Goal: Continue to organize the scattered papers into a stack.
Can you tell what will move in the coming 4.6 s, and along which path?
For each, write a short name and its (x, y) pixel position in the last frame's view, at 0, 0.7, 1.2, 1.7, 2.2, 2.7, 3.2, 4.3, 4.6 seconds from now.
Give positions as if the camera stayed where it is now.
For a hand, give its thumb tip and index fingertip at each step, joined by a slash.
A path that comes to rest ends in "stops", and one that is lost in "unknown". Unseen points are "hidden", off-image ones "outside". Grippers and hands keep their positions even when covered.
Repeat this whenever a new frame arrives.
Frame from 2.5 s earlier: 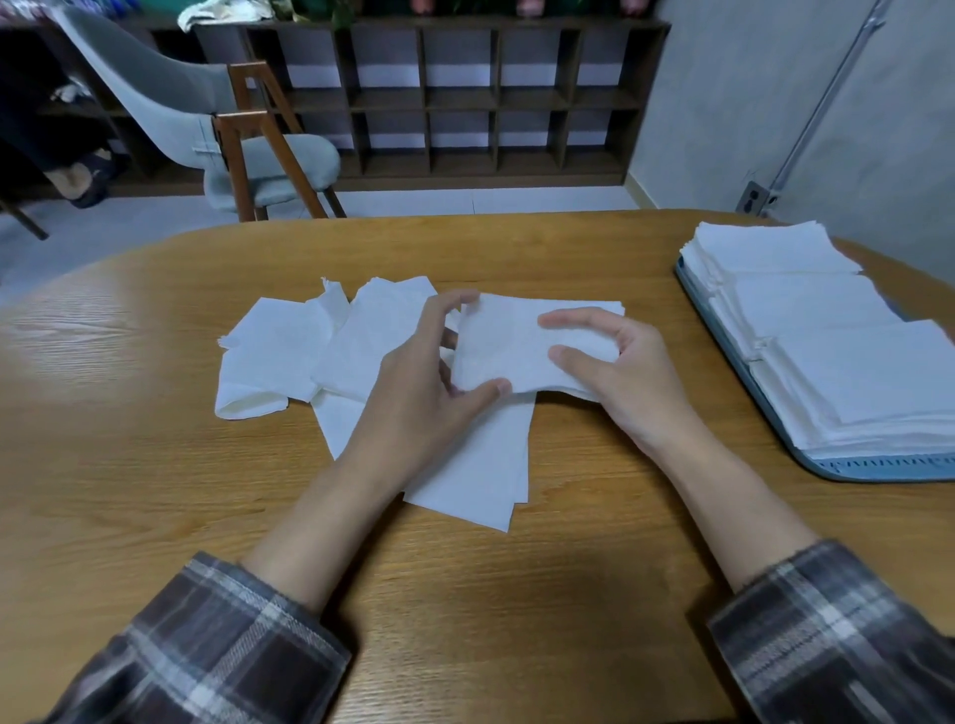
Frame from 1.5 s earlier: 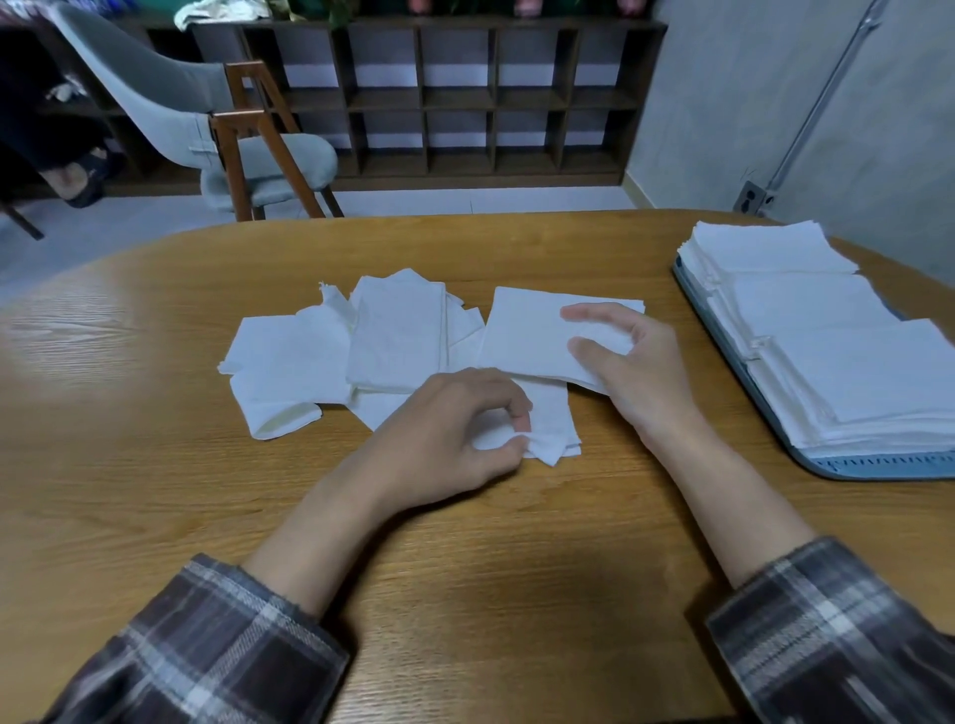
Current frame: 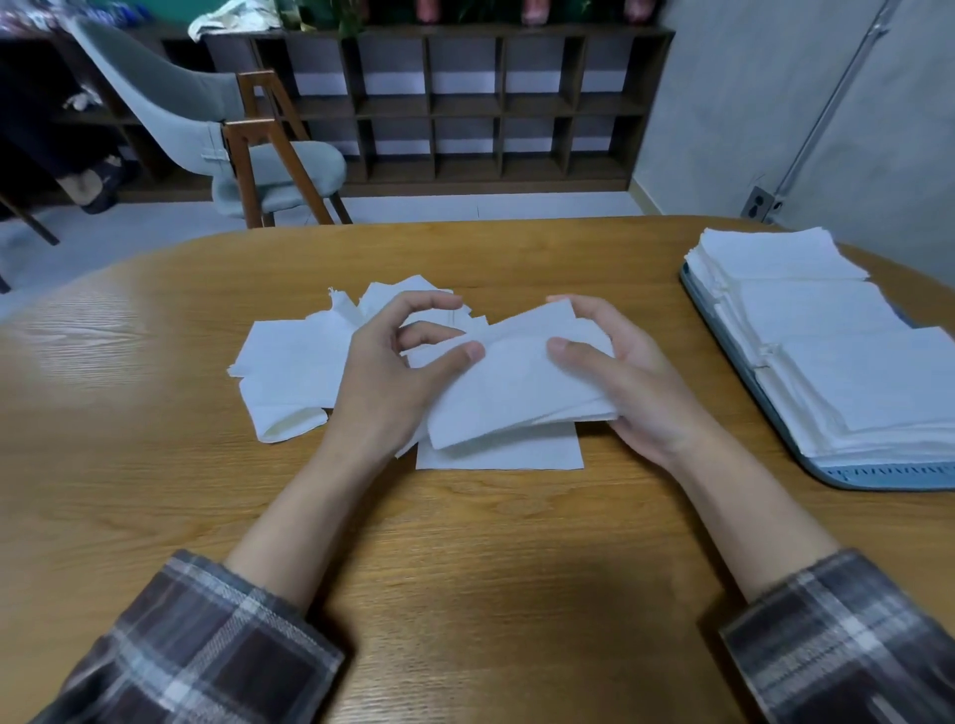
stack of white paper napkins: (534, 376) (522, 380) (572, 337) (559, 343) (545, 367) (525, 384) (517, 393) (589, 328) (591, 323)
loose pile of white napkins: (340, 358) (340, 358) (340, 358) (340, 358) (340, 358) (340, 358) (340, 358) (390, 369) (404, 369)
white paper napkin: (503, 451) (503, 451) (503, 451) (509, 390) (505, 414) (516, 387) (514, 392) hidden hidden
white paper napkin: (401, 324) (401, 324) (401, 324) (401, 324) (401, 324) (401, 324) (401, 324) (459, 341) (473, 357)
left hand: (480, 345)/(461, 306) (498, 348)/(483, 318) (515, 411)/(506, 378) (502, 394)/(507, 400) (497, 360)/(508, 361) (486, 350)/(467, 308) (495, 359)/(481, 322) (502, 391)/(480, 365) (497, 420)/(493, 407)
right hand: (551, 346)/(545, 306) (545, 358)/(559, 271) (592, 341)/(573, 316) (589, 356)/(555, 321) (556, 344)/(524, 345) (542, 358)/(546, 296) (529, 371)/(541, 284) (608, 331)/(598, 297) (614, 330)/(605, 294)

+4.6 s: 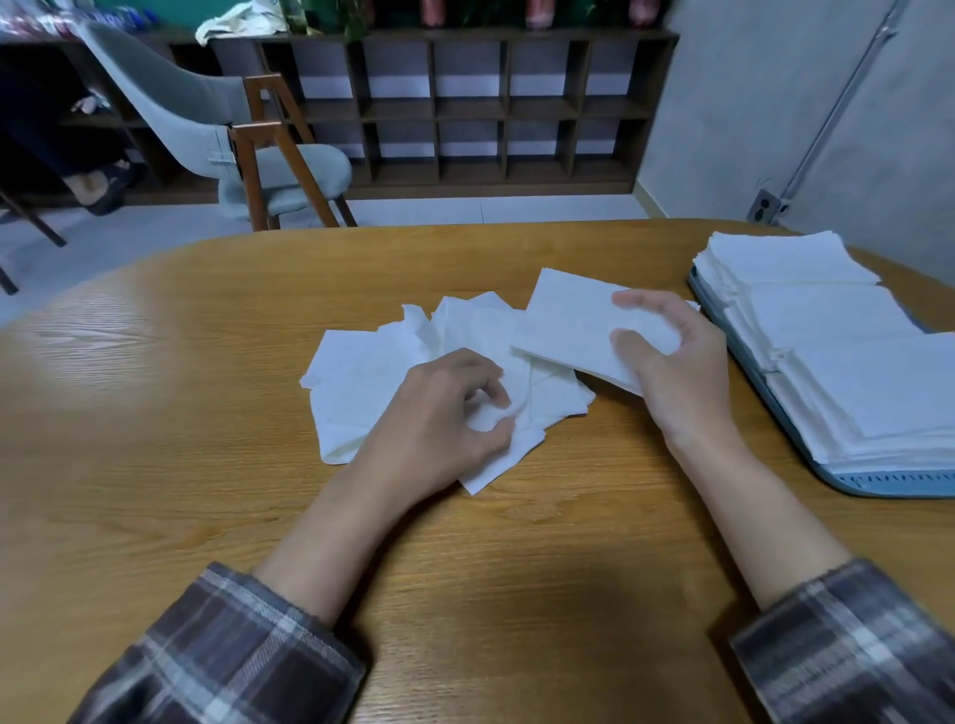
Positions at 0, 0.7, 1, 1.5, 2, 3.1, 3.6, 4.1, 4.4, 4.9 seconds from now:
stack of white paper napkins: (600, 327) (601, 324) (603, 316) (553, 364) (533, 371) (589, 333) stops
white paper napkin: (483, 361) (491, 365) (502, 360) (510, 371) (535, 371) hidden hidden hidden hidden hidden
left hand: (505, 424)/(501, 411) (505, 385)/(513, 385) (471, 335)/(474, 349) (475, 345)/(455, 313) (505, 362)/(506, 341) (517, 411)/(509, 393) (503, 405)/(508, 403) (498, 402)/(502, 408) (473, 378)/(481, 371) (462, 392)/(497, 393)
right hand: (623, 334)/(615, 298) (620, 335)/(613, 292) (625, 334)/(614, 288) (560, 342)/(553, 331) (550, 357)/(566, 276) (616, 339)/(596, 313) (615, 337)/(596, 312) (614, 342)/(595, 310) (617, 345)/(596, 308) (610, 346)/(589, 314)

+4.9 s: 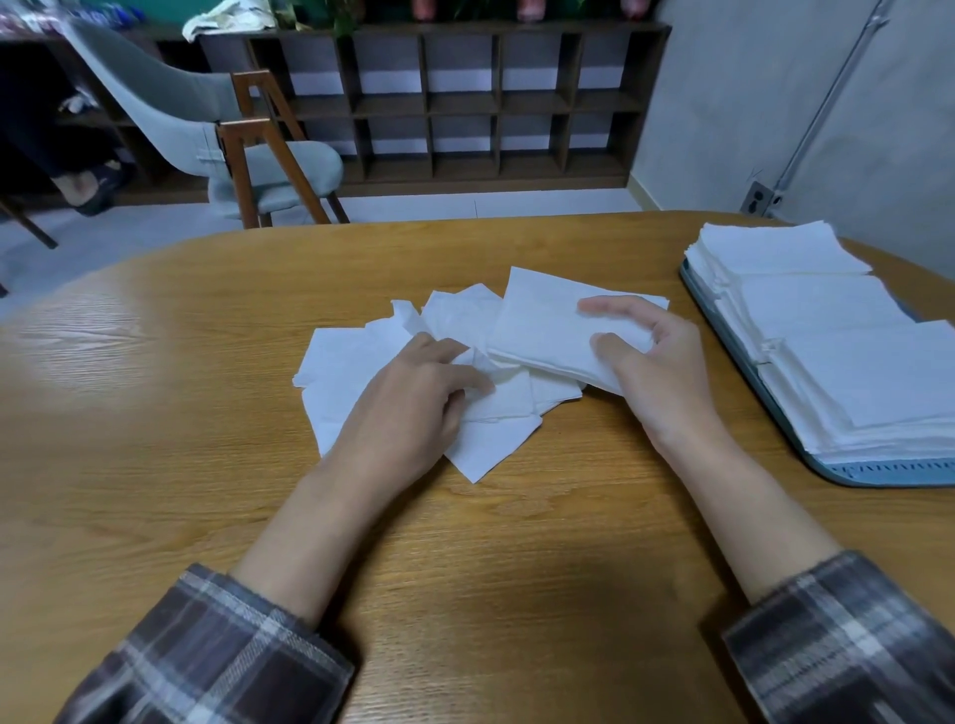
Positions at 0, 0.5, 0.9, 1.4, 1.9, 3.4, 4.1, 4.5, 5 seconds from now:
stack of white paper napkins: (575, 327) (561, 318) (523, 365) (521, 364) (528, 344) (578, 318) (526, 347) (518, 352) (521, 345)
white paper napkin: (480, 366) (527, 368) (517, 368) (520, 364) hidden hidden hidden hidden hidden
white paper napkin: hidden hidden hidden hidden hidden (488, 376) (520, 356) (518, 352) hidden
left hand: (452, 388)/(487, 388) (486, 366)/(507, 356) (491, 359)/(499, 335) (493, 357)/(493, 339) (486, 348)/(451, 275) (490, 406)/(513, 387) (492, 354)/(501, 325) (494, 356)/(500, 321) (495, 358)/(452, 267)
right hand: (601, 340)/(579, 308) (591, 304)/(562, 308) (550, 346)/(541, 310) (540, 354)/(565, 255) (548, 351)/(536, 312) (599, 329)/(586, 288) (594, 301)/(536, 305) (544, 347)/(540, 286) (555, 330)/(550, 278)

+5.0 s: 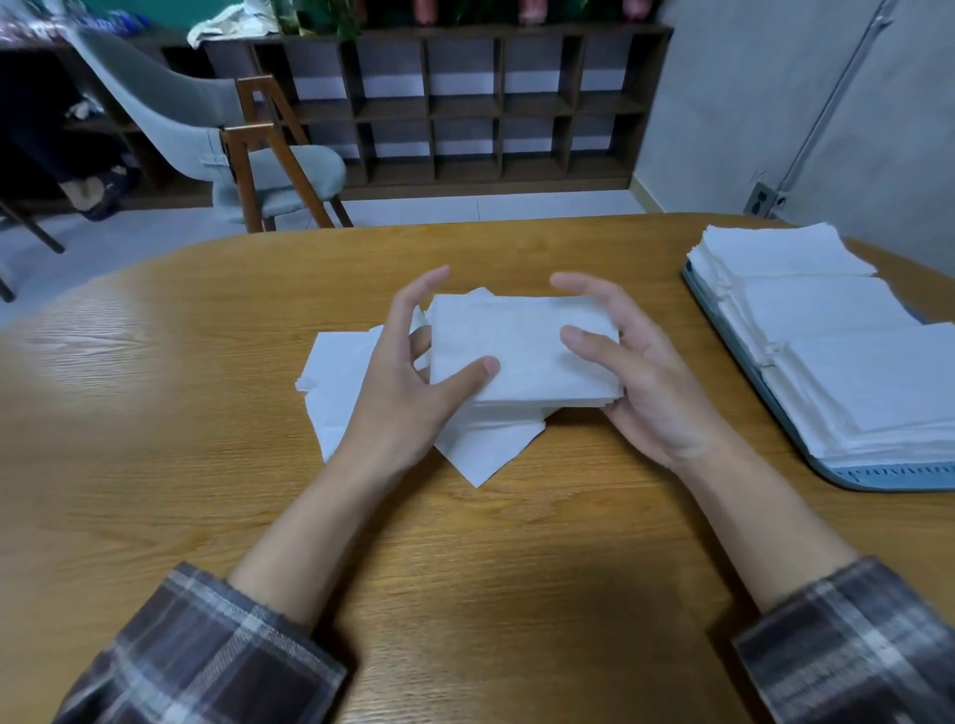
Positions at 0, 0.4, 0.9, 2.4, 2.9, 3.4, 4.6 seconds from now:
stack of white paper napkins: (524, 349) (583, 320) (579, 325) (542, 320) (517, 357) (533, 342) (578, 326)
white paper napkin: hidden (493, 388) (494, 377) (521, 365) (516, 357) hidden hidden
white paper napkin: hidden hidden hidden hidden hidden (348, 392) (417, 344)
left hand: (497, 362)/(454, 271) (511, 426)/(506, 361) (495, 391)/(499, 396) (489, 356)/(488, 318) (491, 352)/(489, 310) (505, 349)/(457, 267) (441, 366)/(440, 371)
right hand: (558, 334)/(552, 281) (596, 332)/(590, 290) (597, 332)/(585, 294) (605, 296)/(548, 313) (544, 352)/(545, 289) (564, 338)/(599, 241) (593, 335)/(584, 293)

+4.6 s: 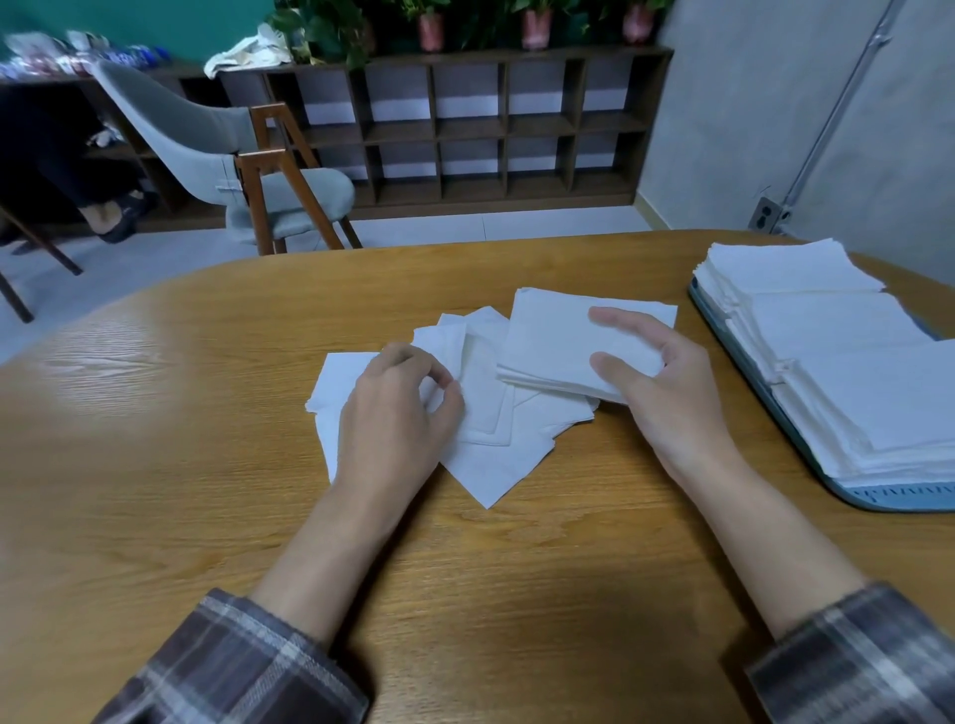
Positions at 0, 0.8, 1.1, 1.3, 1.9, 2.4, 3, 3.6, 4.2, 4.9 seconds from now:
stack of white paper napkins: (585, 345) (557, 366) (527, 394) (523, 401) (531, 384) (528, 378) (540, 363) (583, 339) (586, 333) (548, 375)
loose pile of white napkins: (470, 418) (470, 418) (470, 418) (470, 418) (470, 418) (470, 418) (470, 418) (470, 418) (457, 395) (359, 393)
white paper napkin: (425, 366) (529, 403) (517, 403) (516, 405) (528, 387) (526, 379) hidden hidden hidden hidden
white paper napkin: hidden hidden hidden hidden hidden hidden hidden (490, 407) (489, 398) (519, 408)
left hand: (449, 386)/(447, 391) (495, 364)/(495, 365) (490, 365)/(487, 351) (493, 364)/(486, 351) (480, 357)/(465, 329) (521, 361)/(489, 303) (491, 381)/(469, 308) (509, 440)/(499, 414) (501, 410)/(503, 421) (507, 379)/(490, 331)
right hand: (600, 354)/(590, 312) (600, 321)/(553, 340) (543, 389)/(537, 314) (532, 396)/(542, 294) (564, 357)/(581, 269) (566, 352)/(586, 264) (556, 383)/(551, 327) (595, 351)/(594, 303) (609, 346)/(596, 297) (568, 357)/(561, 346)

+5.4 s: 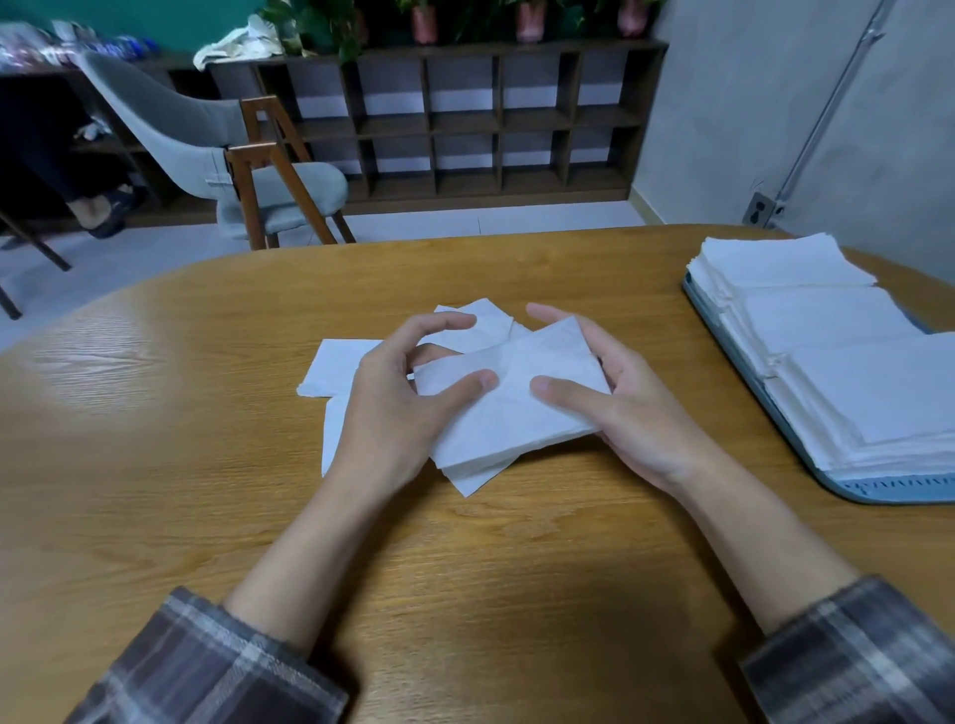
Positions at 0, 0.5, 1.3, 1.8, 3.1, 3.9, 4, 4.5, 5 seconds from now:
stack of white paper napkins: (515, 394) (521, 376) (526, 371) (583, 339) (559, 360) (528, 391) (517, 395) (513, 405) (515, 384)
white paper napkin: hidden hidden hidden (493, 424) (519, 424) (498, 385) (508, 395) (513, 405) hidden
left hand: (495, 372)/(475, 322) (476, 329)/(467, 303) (499, 381)/(469, 304) (516, 451)/(513, 408) (496, 358)/(496, 364) (469, 354)/(454, 318) (477, 364)/(467, 328) (484, 370)/(472, 334) (476, 331)/(470, 310)
right hand: (536, 384)/(529, 313) (554, 358)/(578, 262) (552, 381)/(532, 352) (602, 350)/(581, 319) (534, 380)/(529, 374) (541, 370)/(538, 328) (540, 379)/(531, 323) (532, 385)/(528, 312) (550, 365)/(568, 274)

